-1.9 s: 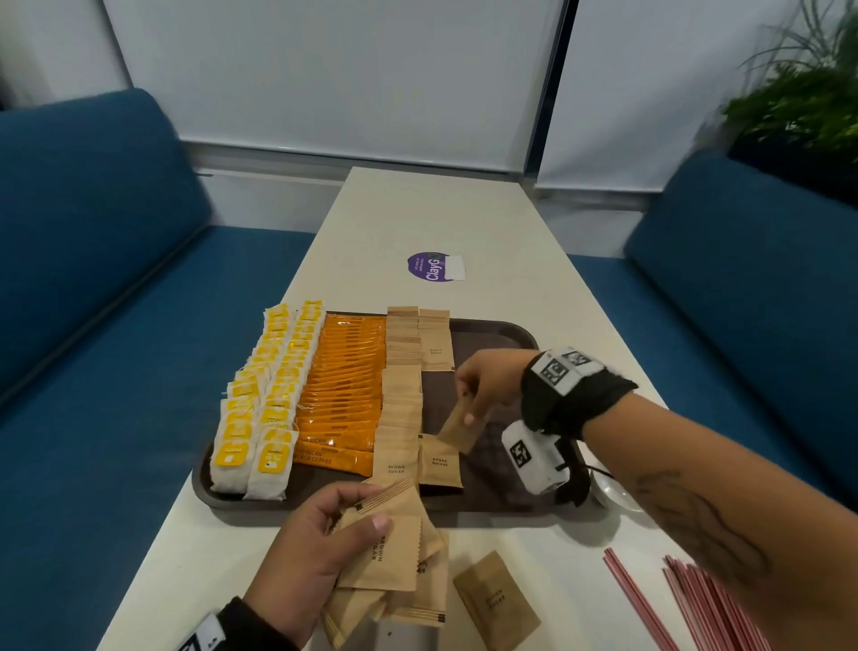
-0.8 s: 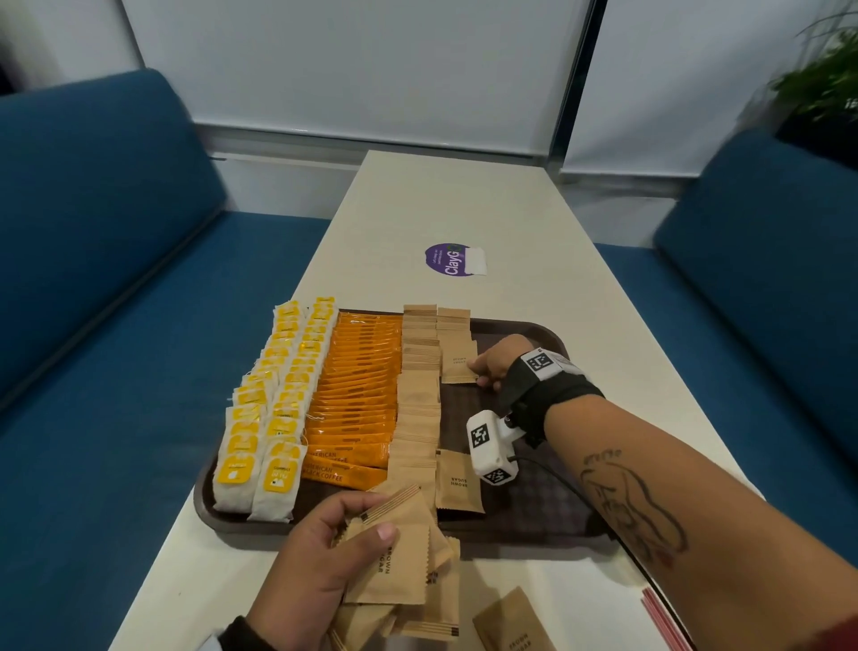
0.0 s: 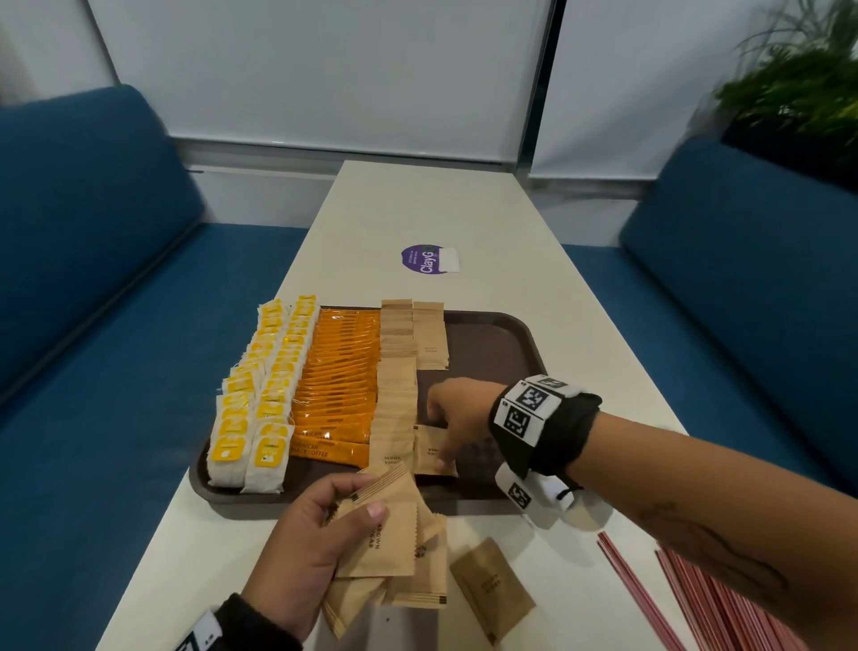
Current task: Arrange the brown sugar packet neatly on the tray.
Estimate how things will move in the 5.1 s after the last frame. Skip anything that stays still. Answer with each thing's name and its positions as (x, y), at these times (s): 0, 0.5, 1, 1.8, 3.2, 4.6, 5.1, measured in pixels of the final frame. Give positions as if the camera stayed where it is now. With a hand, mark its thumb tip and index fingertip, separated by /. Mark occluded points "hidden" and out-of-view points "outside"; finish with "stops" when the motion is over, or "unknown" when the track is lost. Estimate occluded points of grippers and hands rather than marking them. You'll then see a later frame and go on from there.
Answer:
bunch of brown sugar packets: (386, 549) (383, 552) (388, 529) (376, 523) (391, 520) (377, 528) (390, 519)
brown sugar packet: (433, 451) (458, 394) (455, 344) (431, 358) (427, 355) hidden hidden
brown sugar packet: hidden hidden hidden hidden (410, 438) (433, 366) (426, 363)
brown sugar packet: (379, 540) (376, 541) (380, 520) (369, 514) (389, 507) (374, 515) (388, 503)
left hand: (400, 520)/(388, 490) (391, 551)/(382, 490) (391, 500)/(386, 475) (374, 496)/(373, 468) (395, 492)/(392, 461) (393, 505)/(379, 472) (384, 483)/(378, 434)
right hand: (436, 465)/(433, 424) (457, 399)/(443, 380) (464, 352)/(461, 356) (438, 368)/(446, 370) (409, 462)/(408, 449) (428, 355)/(441, 354) (400, 480)/(415, 466)

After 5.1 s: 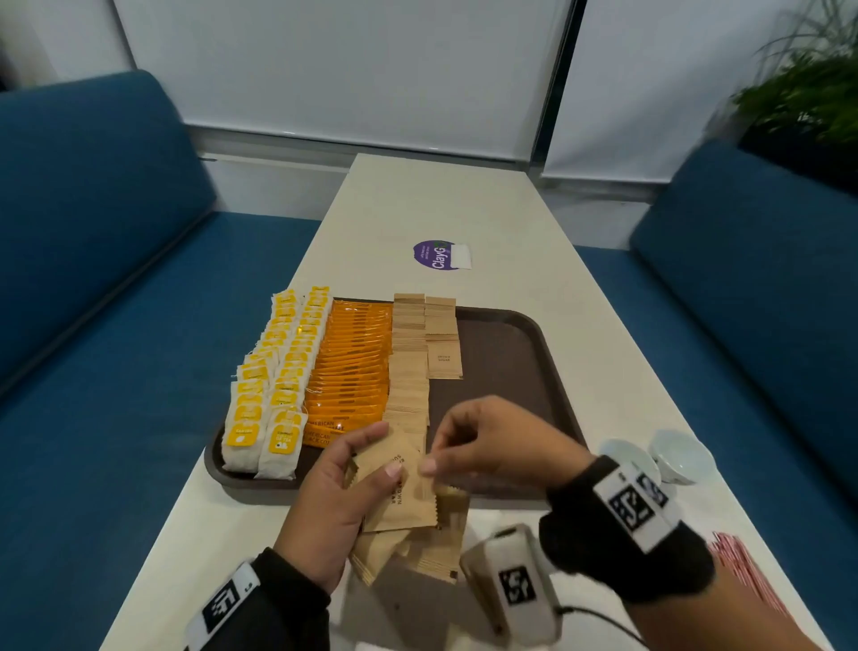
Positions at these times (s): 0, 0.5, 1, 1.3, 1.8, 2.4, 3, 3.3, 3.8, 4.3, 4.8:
bunch of brown sugar packets: (402, 509) (404, 529) (389, 499) (383, 496) (390, 490) (372, 489) (378, 495) (382, 490) (394, 476) (388, 487) (378, 476)
brown sugar packet: (401, 493) (417, 449) (463, 358) (444, 368) (444, 363) (444, 363) hidden hidden hidden hidden hidden
brown sugar packet: (436, 538) (433, 548) (415, 525) (408, 519) (417, 511) (467, 429) (446, 373) (444, 375) (446, 377) (446, 377) hidden
brown sugar packet: hidden hidden hidden hidden hidden hidden hidden hidden (406, 498) (441, 476) (454, 384)
left hand: (398, 473)/(392, 425) (410, 490)/(400, 440) (391, 476)/(385, 428) (384, 472)/(377, 428) (389, 458)/(383, 415) (378, 459)/(366, 418) (390, 475)/(380, 428) (394, 473)/(384, 423) (378, 441)/(391, 415) (392, 466)/(389, 424) (376, 461)/(369, 421)
right hand: (415, 471)/(429, 458) (428, 438)/(447, 446) (467, 353)/(469, 344) (441, 362)/(453, 361) (429, 381)/(450, 392) (469, 406)/(475, 408) (447, 361)/(455, 357) (439, 359)/(457, 360) (390, 509)/(424, 478) (442, 456)/(458, 461) (452, 376)/(464, 380)

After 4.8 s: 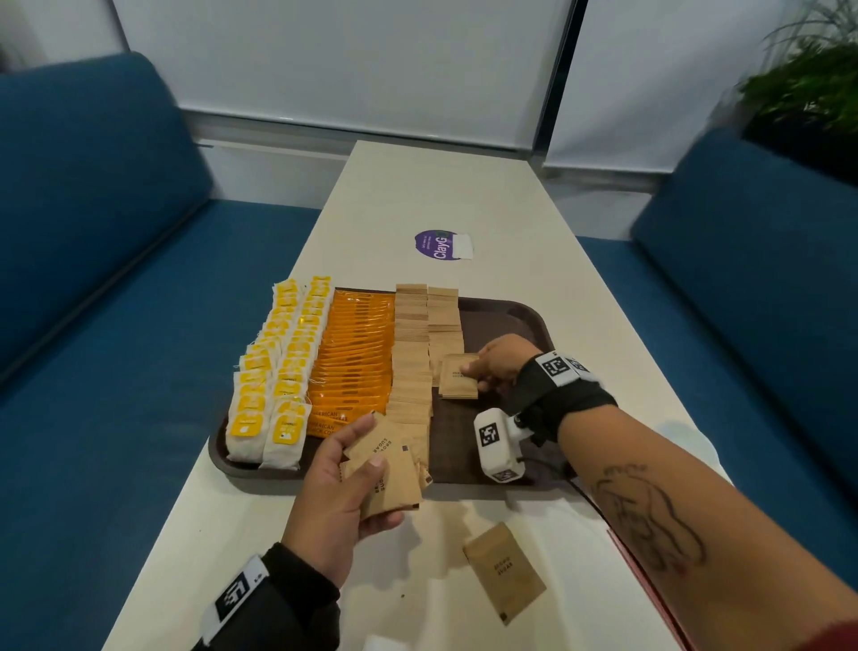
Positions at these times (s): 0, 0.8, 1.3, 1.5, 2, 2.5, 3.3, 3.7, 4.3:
bunch of brown sugar packets: (385, 467) (401, 467) (407, 475) (404, 473) (395, 473) (395, 470) (416, 486) (419, 485) (397, 469)
brown sugar packet: hidden (412, 488) (422, 515) (429, 534) (484, 381) (453, 392) (458, 396) (458, 396) hidden
brown sugar packet: hidden hidden hidden hidden (394, 461) (395, 457) (431, 466) (510, 404) (452, 404)
brown sugar packet: hidden hidden hidden hidden hidden hidden hidden (410, 468) (389, 454)
left hand: (383, 453)/(376, 413) (407, 456)/(391, 408) (397, 457)/(398, 422) (403, 460)/(398, 424) (379, 448)/(383, 420) (384, 450)/(386, 422) (434, 477)/(411, 424) (430, 482)/(412, 427) (409, 466)/(388, 417)
right hand: (457, 367)/(468, 372) (431, 386)/(459, 382) (428, 507)/(457, 482) (420, 528)/(445, 478) (488, 368)/(487, 358) (464, 395)/(467, 380) (442, 497)/(472, 484) (510, 385)/(512, 382) (445, 395)/(460, 395)

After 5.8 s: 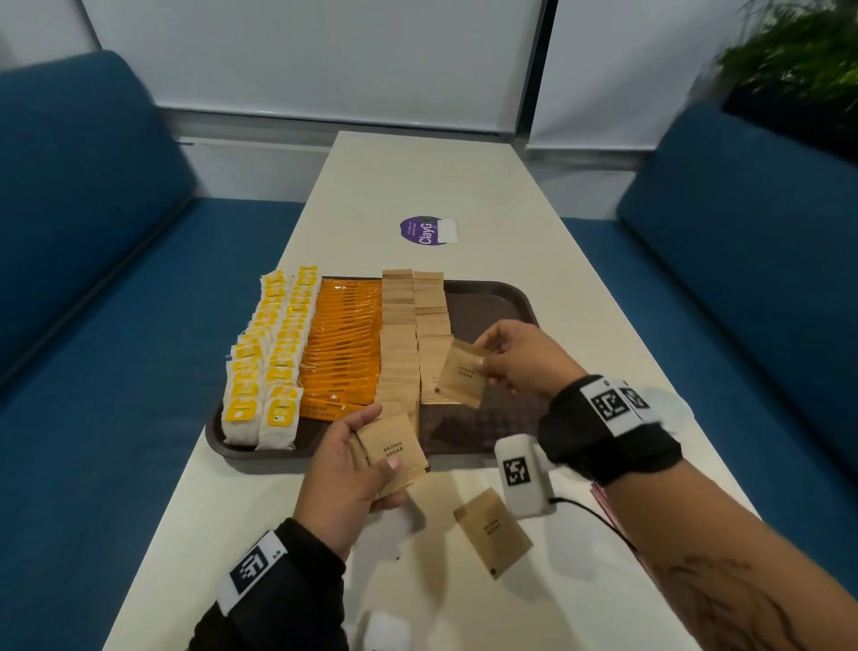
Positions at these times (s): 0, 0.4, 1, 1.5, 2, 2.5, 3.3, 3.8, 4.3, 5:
bunch of brown sugar packets: (391, 454) (379, 447) (389, 445) (394, 470) (384, 460) (378, 453) (400, 462) (385, 461) (385, 459) (413, 480)
brown sugar packet: (464, 373) (445, 391) (440, 389) (440, 389) hidden hidden hidden hidden hidden hidden
brown sugar packet: (393, 450) (380, 441) (392, 439) (432, 457) (447, 391) (439, 399) (443, 398) hidden hidden hidden
brown sugar packet: hidden hidden hidden hidden hidden hidden (436, 460) (462, 403) (440, 402) (439, 408)
brown sugar packet: hidden hidden hidden hidden hidden hidden hidden (384, 451) (383, 450) (432, 469)
left hand: (400, 459)/(385, 405) (389, 448)/(371, 400) (383, 450)/(378, 397) (404, 458)/(402, 412) (377, 462)/(374, 407) (379, 448)/(370, 405) (406, 455)/(418, 428) (381, 446)/(384, 430) (381, 445)/(383, 430) (432, 472)/(415, 443)
right hand: (474, 359)/(475, 351) (448, 376)/(452, 374) (431, 356)/(450, 356) (434, 456)/(452, 451) (462, 395)/(460, 384) (451, 403)/(459, 392) (438, 444)/(456, 446) (469, 401)/(475, 389) (451, 399)/(468, 391) (466, 454)/(484, 462)

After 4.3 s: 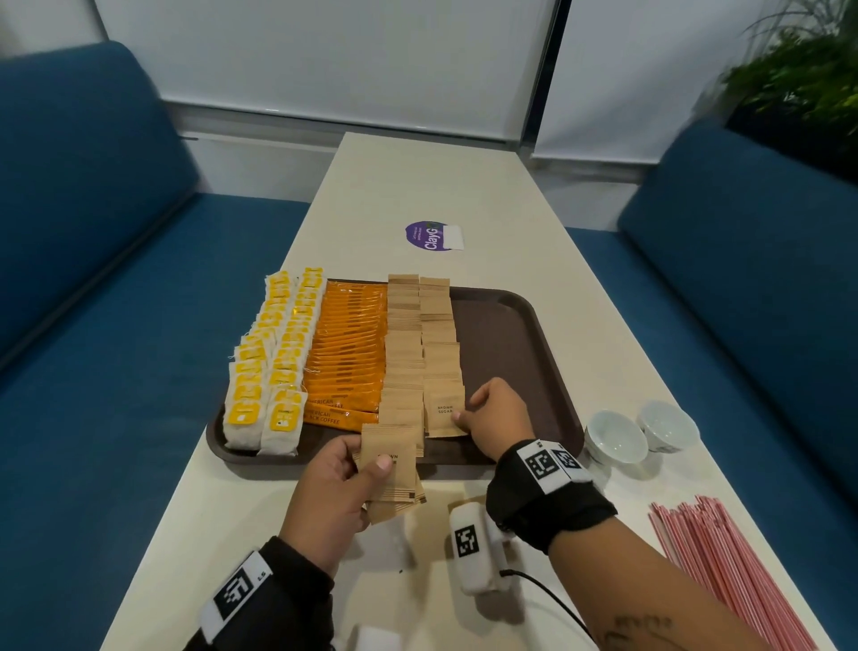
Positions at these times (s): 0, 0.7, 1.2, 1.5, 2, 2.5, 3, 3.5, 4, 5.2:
bunch of brown sugar packets: (390, 468) (418, 491) hidden hidden hidden hidden hidden hidden hidden hidden
brown sugar packet: (389, 459) (439, 481) (468, 444) (449, 410) (443, 421) (447, 422) hidden hidden hidden hidden
brown sugar packet: hidden hidden (408, 490) (383, 487) (386, 481) (428, 484) (447, 423) (445, 430) (445, 430) hidden
brown sugar packet: (490, 541) (490, 541) (490, 541) (490, 541) (490, 541) (490, 541) (490, 541) (490, 541) (504, 544) (445, 429)
left hand: (387, 454)/(389, 438) (439, 484)/(421, 453) (400, 476)/(411, 454) (380, 493)/(387, 448) (390, 488)/(386, 441) (427, 489)/(424, 441) (364, 474)/(372, 439) (435, 503)/(438, 474) (476, 527)/(476, 503) (399, 475)/(388, 435)
right hand: (456, 408)/(473, 400) (473, 466)/(492, 475) (475, 438)/(485, 444) (448, 395)/(456, 398) (440, 407)/(458, 399) (452, 510)/(473, 487) (454, 437)/(457, 424) (481, 471)/(489, 458) (508, 538)/(510, 499) (449, 440)/(467, 416)

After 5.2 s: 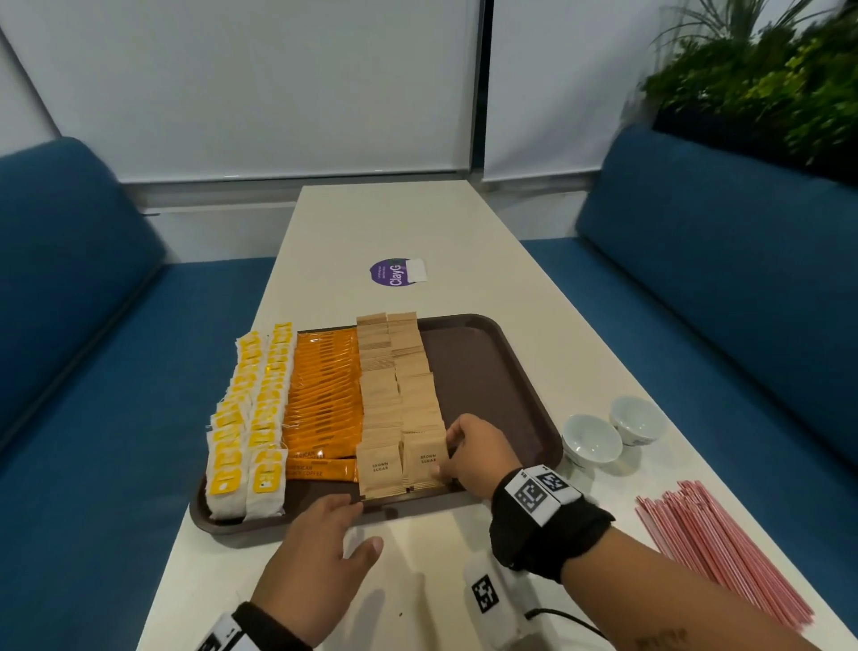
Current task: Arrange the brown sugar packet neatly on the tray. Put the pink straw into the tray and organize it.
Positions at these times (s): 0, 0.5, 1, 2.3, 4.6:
bunch of pink straws: (721, 554) (721, 554) (715, 572) (636, 538) (471, 516)
left hand: (384, 516)/(370, 477) (467, 543)/(463, 508) (641, 573)/(633, 556) (545, 552)/(552, 540) (528, 518)/(512, 451)
right hand: (433, 471)/(447, 443) (495, 502)/(519, 449) (657, 554)/(715, 512) (632, 542)/(633, 535) (456, 530)/(440, 496)

